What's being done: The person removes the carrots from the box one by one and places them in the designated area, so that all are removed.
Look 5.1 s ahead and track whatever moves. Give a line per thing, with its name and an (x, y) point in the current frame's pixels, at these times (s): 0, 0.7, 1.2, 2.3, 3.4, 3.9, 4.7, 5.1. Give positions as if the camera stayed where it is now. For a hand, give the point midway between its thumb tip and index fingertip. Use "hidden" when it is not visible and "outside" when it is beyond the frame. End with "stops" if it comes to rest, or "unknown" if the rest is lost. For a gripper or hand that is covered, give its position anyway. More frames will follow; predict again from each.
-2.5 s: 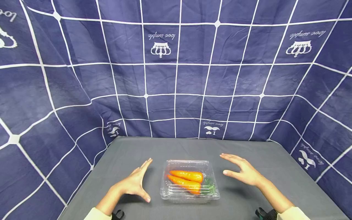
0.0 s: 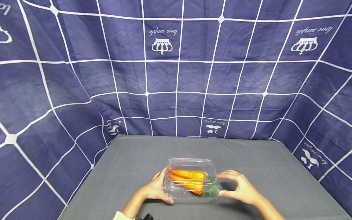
clear plastic clamshell box lid: (191, 172) (191, 163) (190, 151) (189, 141) (187, 149) stops
right hand: (217, 188) (218, 169) (217, 152) (211, 137) (208, 153) (207, 155) (196, 166) (194, 175)

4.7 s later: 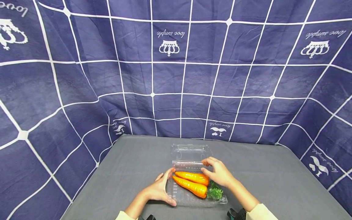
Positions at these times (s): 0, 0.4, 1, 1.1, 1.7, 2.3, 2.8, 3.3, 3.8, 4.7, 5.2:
orange carrot with green leaves: (195, 178) (195, 178) (195, 177) (195, 177) (195, 176) (198, 168) (209, 153) (218, 149) (229, 150) (236, 156) (234, 162)
right hand: (200, 169) (198, 178) (196, 180) (196, 181) (195, 180) (198, 172) (209, 160) (219, 156) (229, 157) (236, 162) (236, 168)

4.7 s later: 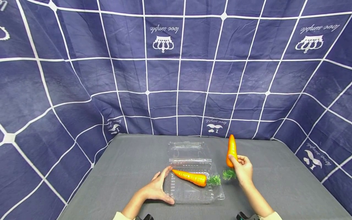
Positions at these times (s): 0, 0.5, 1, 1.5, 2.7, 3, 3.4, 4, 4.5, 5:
orange carrot with green leaves: (232, 152) (231, 159) (230, 164) (228, 166) (230, 170) (234, 168) stops
right hand: (233, 158) (233, 164) (231, 170) (230, 172) (228, 163) (216, 160) (198, 168) (194, 176) (193, 182) (193, 184)

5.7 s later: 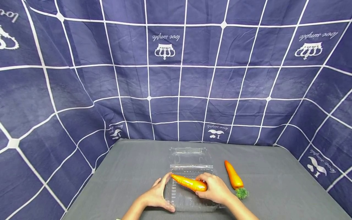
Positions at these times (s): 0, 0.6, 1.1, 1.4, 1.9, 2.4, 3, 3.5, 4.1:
orange carrot with green leaves: (192, 184) (196, 178) (201, 172) (206, 169) (215, 168) (225, 168) (236, 170) (248, 172) (261, 172)
right hand: (194, 191) (198, 186) (202, 180) (206, 177) (215, 175) (226, 175) (237, 176) (250, 178) (263, 178)

